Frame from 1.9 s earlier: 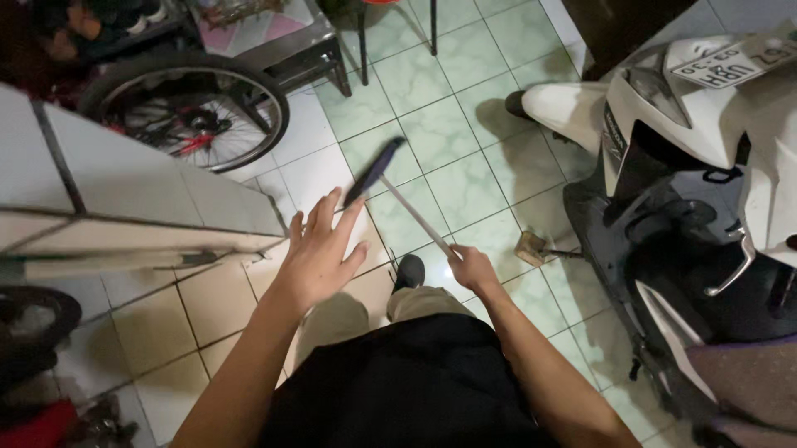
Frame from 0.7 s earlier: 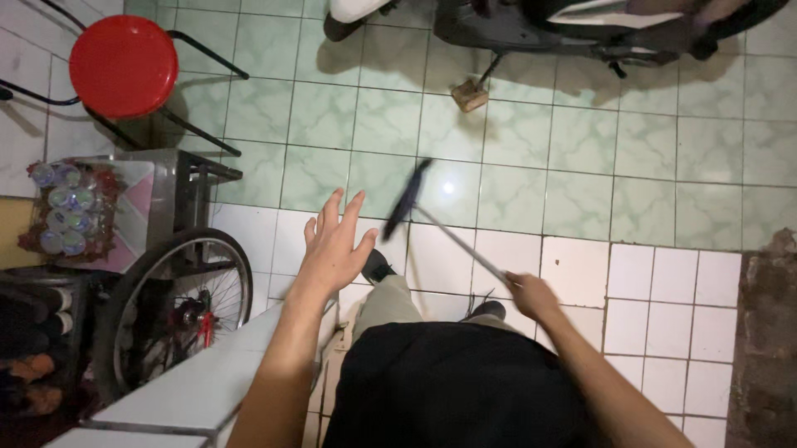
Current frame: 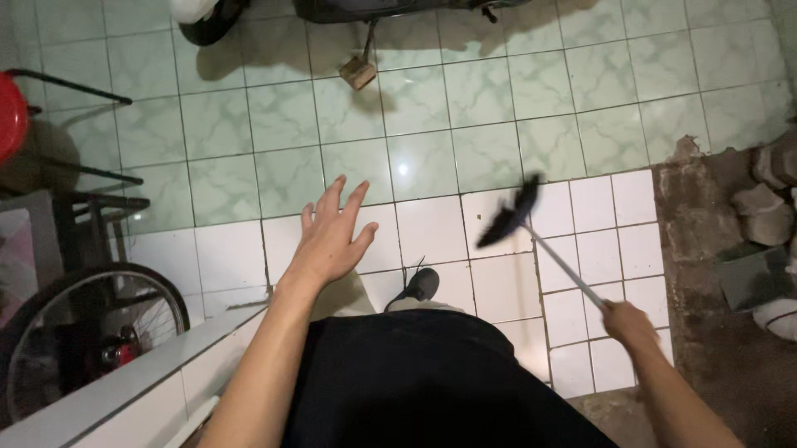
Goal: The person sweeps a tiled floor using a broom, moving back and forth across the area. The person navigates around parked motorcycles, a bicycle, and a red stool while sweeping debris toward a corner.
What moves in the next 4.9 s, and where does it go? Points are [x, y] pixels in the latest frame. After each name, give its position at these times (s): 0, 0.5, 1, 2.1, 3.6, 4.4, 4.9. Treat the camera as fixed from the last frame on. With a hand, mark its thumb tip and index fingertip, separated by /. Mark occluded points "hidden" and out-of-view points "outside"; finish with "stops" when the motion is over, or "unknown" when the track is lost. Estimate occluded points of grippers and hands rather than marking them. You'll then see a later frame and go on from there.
broom with purple head and gray handle: [550, 253] [482, 187] [498, 159] [634, 151] [777, 205] [632, 193] [652, 207]
left hand: [372, 228]/[363, 184] [426, 162]/[428, 116] [453, 116]/[459, 71] [695, 79]/[709, 33] outside [714, 217]/[681, 185] [560, 327]/[522, 304]
right hand: [603, 307]/[602, 301] [523, 260]/[525, 249] [541, 221]/[537, 216] [681, 206]/[671, 204] outside [705, 216]/[686, 210] [733, 237]/[724, 228]

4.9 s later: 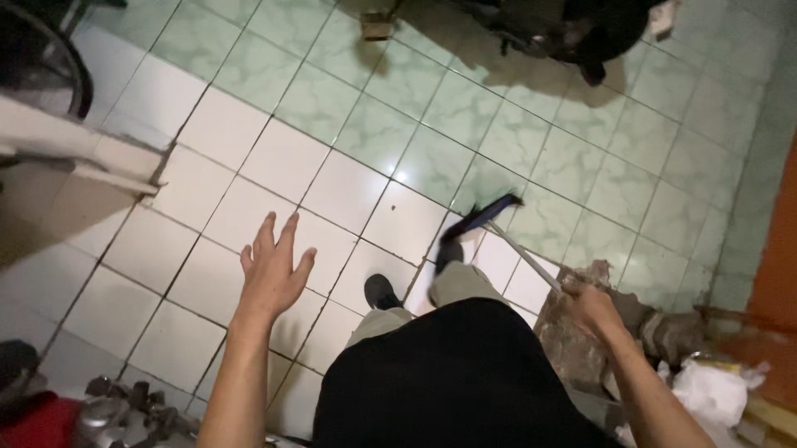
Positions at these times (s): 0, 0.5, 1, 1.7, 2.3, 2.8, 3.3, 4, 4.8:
broom with purple head and gray handle: [512, 244] [284, 192] [269, 210] [143, 212] [254, 236] [75, 266] [119, 257] [246, 306] [416, 413]
left hand: [312, 253]/[293, 217] [189, 279]/[161, 249] [71, 290]/[40, 271] outside outside outside outside [78, 281]/[93, 240] [222, 274]/[243, 238]
right hand: [556, 302]/[559, 295] [350, 223]/[352, 213] [333, 210]/[346, 215] [204, 246]/[209, 242] [291, 284]/[303, 280] [134, 298]/[148, 291] [174, 296]/[179, 292] [266, 387]/[275, 380] outside

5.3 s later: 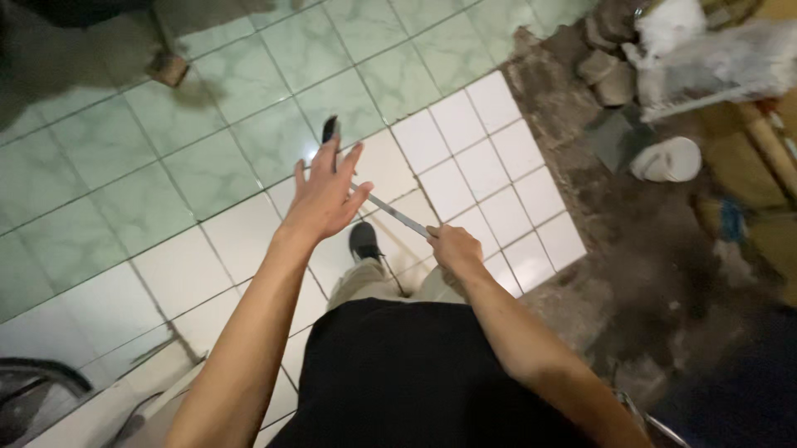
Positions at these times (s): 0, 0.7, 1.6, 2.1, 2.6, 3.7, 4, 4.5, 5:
broom with purple head and gray handle: [377, 203] [603, 98] [575, 29] outside outside [447, 106] [424, 216] [362, 214] [371, 132]
left hand: [368, 188]/[357, 146] [424, 29]/outside outside outside outside [510, 144]/[471, 145] [495, 228]/[456, 237] [415, 264]/[375, 280] [344, 295]/[302, 308]
right hand: [429, 238]/[428, 228] [629, 136]/[635, 148] [617, 84]/[610, 85] [623, 19]/[629, 17] outside [502, 66]/[493, 68] [466, 153]/[457, 155] [397, 161]/[395, 162] [417, 94]/[413, 92]

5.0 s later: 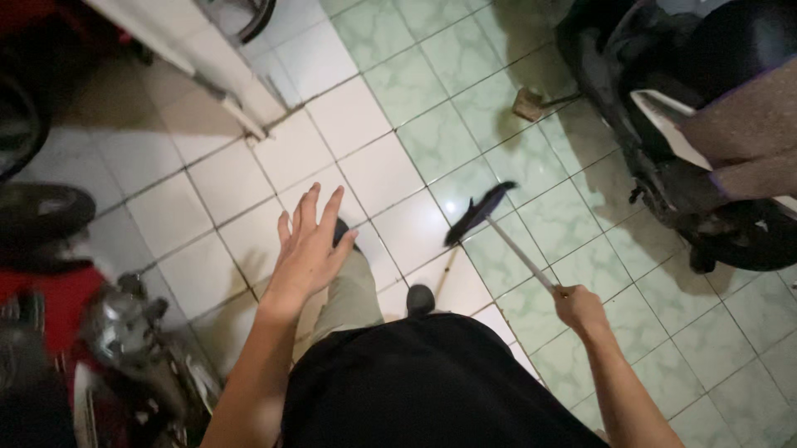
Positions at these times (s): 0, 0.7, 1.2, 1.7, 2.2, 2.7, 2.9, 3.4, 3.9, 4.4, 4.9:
broom with purple head and gray handle: [511, 244] [324, 101] [421, 121] [340, 7] [379, 147] [398, 59] [406, 27] [408, 263] [403, 273] [501, 275] [434, 400]
left hand: [354, 235]/[339, 190] [261, 95]/[251, 42] outside outside outside outside outside [465, 56]/[505, 52] [498, 174]/[535, 184] [542, 285]/[581, 295] [576, 332]/[617, 334]
right hand: [555, 292]/[555, 287] [382, 153]/[380, 149] [447, 178]/[449, 177] [351, 81]/[357, 79] [344, 200]/[350, 206] [363, 120]/[372, 126] [388, 85]/[395, 88] [355, 289]/[359, 294] [331, 284]/[336, 286] [455, 305]/[452, 303] [383, 424]/[370, 419]

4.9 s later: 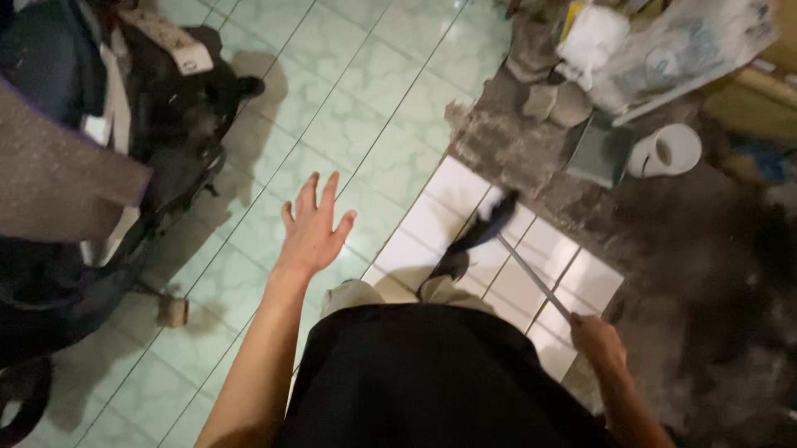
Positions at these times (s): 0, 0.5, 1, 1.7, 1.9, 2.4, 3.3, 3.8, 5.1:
broom with purple head and gray handle: [521, 263] [466, 152] [587, 138] outside outside outside [452, 120] [468, 222] [420, 354]
left hand: [352, 216]/[333, 174] [443, 135]/[429, 89] [461, 65]/[442, 24] outside [498, 8]/outside [508, 72]/[469, 72] [622, 235]/[595, 265] [640, 300]/[623, 334] [500, 444]/outside
right hand: [571, 317]/[574, 328] [511, 198]/[506, 193] [643, 176]/[637, 180] outside outside outside [486, 42]/[479, 45] [478, 171]/[475, 171] [414, 290]/[413, 288]

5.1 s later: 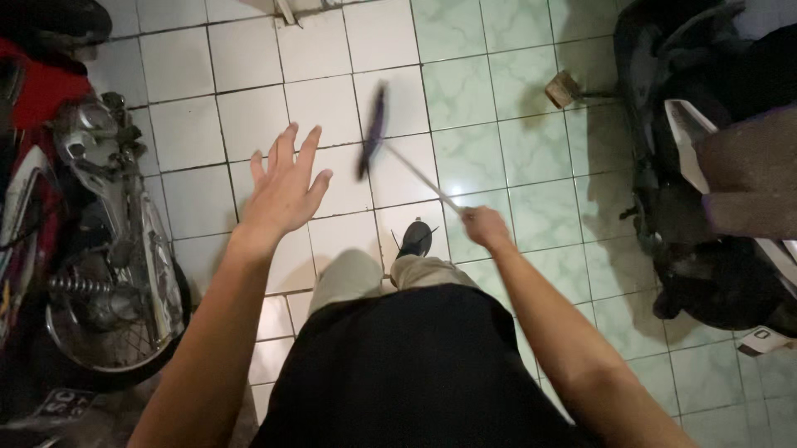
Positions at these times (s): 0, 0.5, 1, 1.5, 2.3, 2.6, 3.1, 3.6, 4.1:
broom with purple head and gray handle: [408, 165] [513, 180] [367, 6] [493, 61] outside outside outside outside outside
left hand: [327, 176]/[315, 130] [318, 75]/[314, 25] outside outside outside outside outside outside outside
right hand: [464, 218]/[463, 218] [532, 233]/[533, 234] [410, 74]/[413, 74] [507, 106]/[502, 127] outside outside outside outside outside

